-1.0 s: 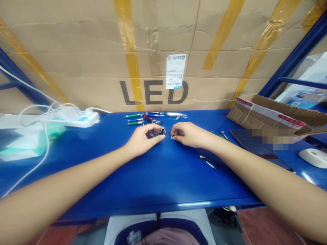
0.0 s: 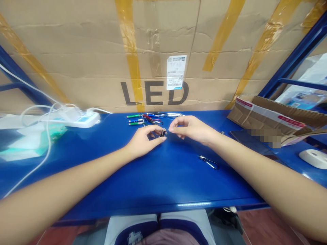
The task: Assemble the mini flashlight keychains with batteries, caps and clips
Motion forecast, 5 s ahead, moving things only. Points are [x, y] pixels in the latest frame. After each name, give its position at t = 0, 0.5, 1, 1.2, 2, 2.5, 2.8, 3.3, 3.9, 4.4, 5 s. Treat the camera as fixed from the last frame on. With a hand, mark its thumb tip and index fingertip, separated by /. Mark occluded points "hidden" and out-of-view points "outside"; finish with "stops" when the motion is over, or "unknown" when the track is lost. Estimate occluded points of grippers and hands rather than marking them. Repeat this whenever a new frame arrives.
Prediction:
black mini flashlight body: [163, 133] [163, 137] [164, 137] [165, 137] [163, 133] [163, 135] [158, 132] [157, 137] [160, 139] [159, 136] [162, 135]
end cap with black carabiner clip: [208, 162] [208, 162] [208, 162] [208, 162] [175, 144] [172, 135] [174, 134] [175, 129] [172, 138] [172, 137] [170, 133]
left hand: [166, 138]/[165, 133] [167, 142]/[167, 137] [167, 142]/[168, 137] [167, 142]/[168, 137] [166, 137]/[164, 133] [167, 139]/[164, 134] [164, 135]/[161, 135] [171, 141]/[168, 138] [170, 142]/[170, 141] stops
right hand: [169, 131]/[171, 132] [165, 136]/[165, 132] [179, 144]/[180, 144] [191, 156]/[192, 151] [172, 147]/[171, 143] [168, 136]/[167, 135] [168, 138]/[168, 139] [163, 133]/[167, 133] [167, 141]/[175, 145] [169, 137]/[173, 140] [165, 129]/[173, 137]

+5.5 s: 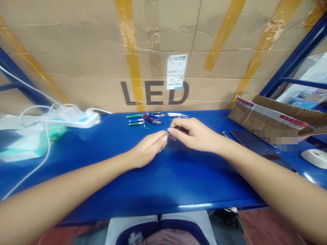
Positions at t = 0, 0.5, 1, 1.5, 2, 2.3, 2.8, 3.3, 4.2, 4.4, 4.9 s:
black mini flashlight body: [165, 135] [165, 136] [162, 138] [161, 139] [160, 138] [159, 138] [158, 138] [146, 129] [140, 132] [140, 132] hidden
end cap with black carabiner clip: [171, 135] [171, 135] [171, 137] [165, 136] [167, 135] [168, 135] [169, 136] [154, 132] [142, 125] stops
green mini flashlight body: hidden hidden hidden hidden hidden hidden hidden [210, 137] [203, 136] [202, 136] [156, 135]
left hand: [168, 136]/[165, 148] [171, 138]/[169, 145] [171, 139]/[171, 143] [167, 140]/[170, 140] [169, 138]/[170, 137] [169, 138]/[170, 138] [168, 137]/[168, 138] [153, 128]/[150, 132] [208, 137]/[210, 137] [194, 140]/[197, 140] [158, 140]/[157, 135]

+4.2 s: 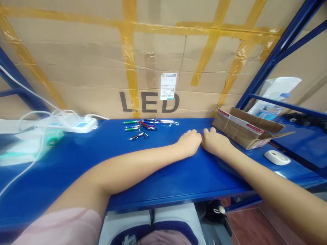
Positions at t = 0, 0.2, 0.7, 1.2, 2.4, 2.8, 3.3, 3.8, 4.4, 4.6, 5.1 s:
green mini flashlight body: [190, 140] [189, 140] [151, 139] [144, 135] [147, 136] [150, 139] [151, 140] [151, 142] stops
left hand: [194, 141]/[196, 141] [183, 143]/[185, 144] [153, 143]/[152, 139] [149, 139]/[148, 137] [153, 141]/[153, 137] [155, 144]/[156, 142] [155, 144]/[155, 142] [155, 145]/[156, 144] stops
right hand: [202, 135]/[205, 135] [199, 135]/[203, 136] [172, 137]/[174, 138] [161, 136]/[160, 139] [170, 144]/[168, 145] [156, 138]/[157, 134] [153, 137]/[154, 134] [155, 134]/[154, 133] [152, 144]/[150, 141] [152, 145]/[149, 141] [164, 146]/[160, 143]

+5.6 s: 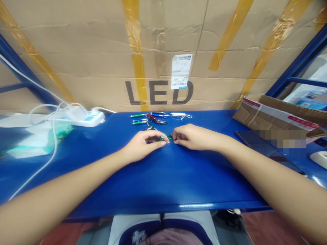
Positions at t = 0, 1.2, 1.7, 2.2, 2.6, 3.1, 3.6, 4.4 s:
silver button battery: [174, 142] [167, 129] [166, 131] [165, 136] hidden hidden hidden hidden
left hand: [166, 143]/[168, 142] [166, 140]/[163, 134] [168, 144]/[164, 139] [167, 145]/[164, 139] [168, 146]/[163, 140] [166, 136]/[164, 134] [164, 135]/[164, 132] [166, 139]/[164, 137]
right hand: [177, 142]/[175, 143] [168, 129]/[169, 124] [166, 131]/[166, 127] [164, 139]/[161, 134] [171, 136]/[168, 133] [172, 142]/[170, 142] [172, 143]/[170, 143] [174, 141]/[173, 142]

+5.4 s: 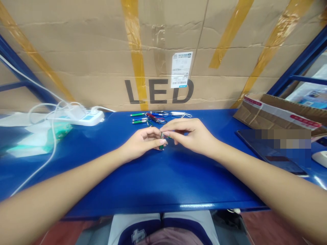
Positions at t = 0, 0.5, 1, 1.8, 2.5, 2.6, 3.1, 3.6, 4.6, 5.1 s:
end cap with green carabiner clip: [173, 137] [173, 137] [171, 135] [167, 135] [167, 139] stops
right hand: [166, 134]/[161, 135] [173, 125]/[168, 121] [173, 136]/[174, 136] [167, 136]/[162, 128] [165, 138]/[163, 137] [166, 139]/[163, 139] [164, 146]/[164, 143] [166, 144]/[163, 141] [165, 145]/[163, 140] [164, 146]/[168, 147]

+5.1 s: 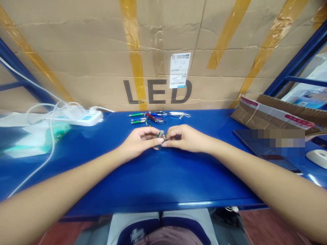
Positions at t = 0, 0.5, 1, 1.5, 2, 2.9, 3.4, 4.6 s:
green mini flashlight body: [161, 136] [160, 135] [159, 135] [159, 135] [162, 137] [159, 138] [154, 142] [159, 144]
end cap with green carabiner clip: [167, 140] [166, 142] [166, 138] [168, 129] [169, 125] [169, 128] [168, 133] [165, 143]
left hand: [164, 141]/[162, 136] [164, 140]/[162, 135] [163, 139]/[162, 134] [163, 138]/[162, 133] [165, 143]/[164, 138] [163, 136]/[165, 143] [163, 134]/[161, 141] [167, 140]/[162, 151]
right hand: [163, 146]/[167, 147] [164, 148]/[164, 147] [164, 146]/[164, 140] [164, 136]/[168, 139] [164, 133]/[167, 134] [162, 134]/[168, 130] [164, 137]/[164, 137] [170, 144]/[175, 152]

